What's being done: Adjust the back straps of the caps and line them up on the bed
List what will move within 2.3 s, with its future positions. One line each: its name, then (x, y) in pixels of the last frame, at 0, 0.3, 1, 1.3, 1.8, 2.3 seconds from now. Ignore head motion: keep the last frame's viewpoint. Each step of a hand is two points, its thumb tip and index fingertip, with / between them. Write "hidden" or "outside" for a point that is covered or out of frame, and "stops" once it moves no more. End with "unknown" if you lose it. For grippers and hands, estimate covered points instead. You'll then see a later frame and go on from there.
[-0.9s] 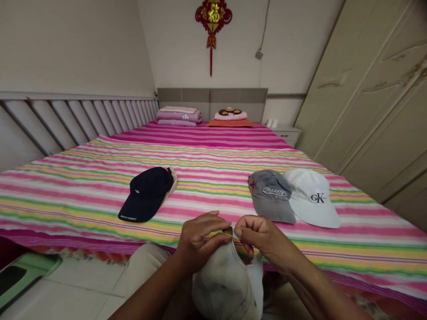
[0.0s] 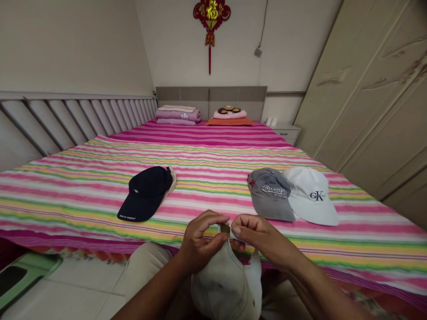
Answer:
left hand: (224, 235)/(229, 217) (225, 235)/(227, 216) (218, 222)/(226, 216) (226, 225)/(225, 231) (229, 235)/(225, 227) (229, 232)/(228, 225)

